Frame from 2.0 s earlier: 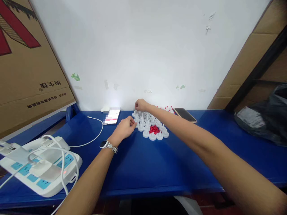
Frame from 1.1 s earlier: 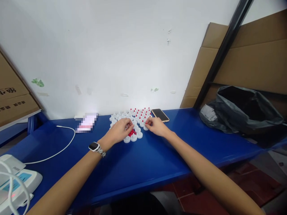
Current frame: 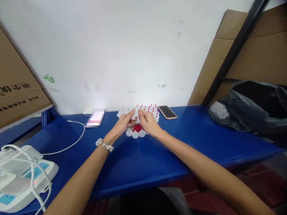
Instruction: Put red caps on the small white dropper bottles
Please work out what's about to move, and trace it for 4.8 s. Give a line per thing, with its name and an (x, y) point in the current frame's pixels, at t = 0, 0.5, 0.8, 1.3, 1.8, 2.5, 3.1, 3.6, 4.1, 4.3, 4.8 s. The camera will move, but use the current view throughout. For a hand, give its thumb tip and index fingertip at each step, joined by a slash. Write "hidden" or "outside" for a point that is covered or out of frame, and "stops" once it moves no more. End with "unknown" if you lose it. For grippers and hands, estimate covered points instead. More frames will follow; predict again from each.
white plastic dropper nozzle: (136, 113) (139, 114) (137, 115) (137, 116) (137, 115) (135, 116) (137, 114) (118, 113) (129, 122) (129, 124) (127, 136)
left hand: (136, 110)/(134, 122) (141, 117)/(140, 114) (136, 109)/(133, 125) (137, 112)/(135, 121) (137, 113)/(137, 123) (134, 110)/(131, 127) (141, 121)/(139, 110) (121, 105)/(124, 117) (134, 125)/(132, 122) (134, 127)/(131, 123) (123, 132)/(122, 134)
right hand: (137, 110)/(138, 120) (143, 109)/(145, 119) (140, 111)/(143, 121) (140, 112)/(143, 121) (140, 113)/(144, 121) (139, 113)/(141, 122) (140, 110)/(143, 120) (149, 105)/(152, 116) (133, 122)/(133, 120) (131, 122)/(132, 122) (128, 133)/(129, 134)

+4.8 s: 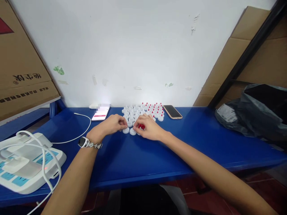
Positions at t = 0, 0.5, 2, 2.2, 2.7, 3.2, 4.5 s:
white plastic dropper nozzle: hidden (152, 119) (144, 112) (145, 109) (137, 111) (162, 116) hidden
left hand: (129, 127)/(127, 129) (136, 125)/(135, 125) (147, 115)/(146, 110) (149, 110)/(147, 112) (140, 113)/(139, 110) (151, 115)/(149, 113) (153, 117)/(152, 109)
right hand: (134, 129)/(135, 130) (147, 122)/(145, 120) (147, 106)/(148, 117) (148, 105)/(148, 116) (145, 116)/(148, 122) (158, 112)/(159, 113) (152, 109)/(154, 117)

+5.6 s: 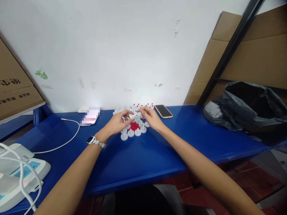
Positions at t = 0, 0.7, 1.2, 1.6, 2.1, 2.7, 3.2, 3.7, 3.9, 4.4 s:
white plastic dropper nozzle: (138, 114) (145, 118) hidden hidden hidden hidden hidden hidden hidden hidden
white plastic dropper nozzle: hidden hidden (142, 114) (136, 114) (134, 112) (134, 113) (133, 113) (126, 113) (132, 116) (142, 113)
left hand: (135, 120)/(135, 115) (139, 114)/(139, 116) (136, 116)/(136, 117) (139, 117)/(137, 110) (137, 114)/(136, 112) (138, 118)/(136, 110) (139, 118)/(136, 110) (129, 115)/(129, 112) (135, 119)/(134, 115) (139, 115)/(138, 115)
right hand: (139, 111)/(138, 114) (145, 115)/(145, 115) (143, 111)/(144, 113) (138, 107)/(141, 111) (137, 107)/(140, 116) (137, 108)/(140, 118) (136, 108)/(139, 118) (135, 119)/(137, 119) (136, 113)/(136, 113) (144, 110)/(143, 112)

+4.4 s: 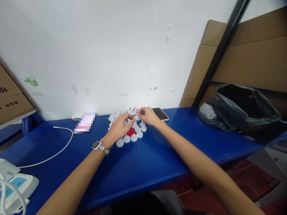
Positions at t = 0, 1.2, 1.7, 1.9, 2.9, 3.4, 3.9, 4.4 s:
white plastic dropper nozzle: hidden hidden (143, 118) (138, 116) (114, 116) (131, 121) (139, 124) hidden
left hand: (135, 120)/(134, 120) (134, 124)/(133, 125) (137, 119)/(136, 120) (136, 120)/(136, 115) (116, 109)/(119, 119) (133, 123)/(132, 119) (134, 125)/(134, 123) (135, 124)/(134, 124)
right hand: (140, 115)/(139, 116) (144, 120)/(143, 121) (144, 115)/(144, 116) (139, 113)/(140, 114) (137, 112)/(139, 122) (134, 117)/(134, 120) (141, 121)/(139, 123) (141, 118)/(140, 117)

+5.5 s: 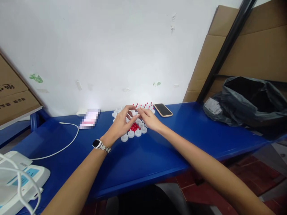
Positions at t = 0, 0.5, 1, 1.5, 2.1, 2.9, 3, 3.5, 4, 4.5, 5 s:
white plastic dropper nozzle: (135, 113) (124, 112) (136, 115) (148, 114) hidden hidden hidden hidden hidden hidden hidden
white plastic dropper nozzle: hidden hidden hidden hidden (145, 111) (136, 113) (136, 113) (130, 115) (131, 114) (133, 112) (128, 116)
left hand: (138, 116)/(136, 108) (123, 107)/(125, 112) (139, 116)/(137, 114) (143, 113)/(143, 114) (135, 113)/(135, 114) (139, 117)/(138, 110) (139, 115)/(137, 112) (130, 108)/(126, 123) (133, 106)/(128, 119) (138, 111)/(135, 116) (130, 111)/(128, 117)
right hand: (137, 109)/(140, 117) (139, 109)/(143, 117) (139, 111)/(140, 113) (149, 112)/(148, 113) (145, 108)/(145, 109) (140, 107)/(142, 116) (139, 107)/(141, 116) (134, 110)/(137, 119) (136, 109)/(139, 119) (137, 109)/(138, 118) (134, 118)/(138, 121)

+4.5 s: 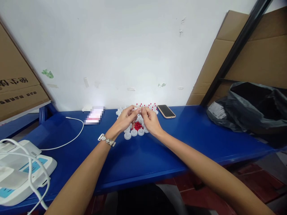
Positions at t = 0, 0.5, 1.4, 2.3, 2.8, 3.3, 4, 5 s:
white plastic dropper nozzle: (138, 110) (132, 115) hidden hidden hidden hidden hidden hidden
white plastic dropper nozzle: hidden hidden hidden (141, 110) (140, 109) (140, 109) (137, 110) (131, 111)
left hand: (143, 110)/(140, 115) (135, 109)/(132, 116) (143, 112)/(142, 114) (138, 112)/(136, 113) (143, 115)/(142, 105) (140, 105)/(139, 116) (136, 103)/(135, 116) (134, 110)/(133, 110)
right hand: (142, 108)/(143, 117) (138, 117)/(141, 120) (149, 107)/(148, 109) (142, 105)/(143, 108) (143, 106)/(144, 115) (143, 104)/(142, 115) (141, 106)/(142, 117) (137, 116)/(138, 119)

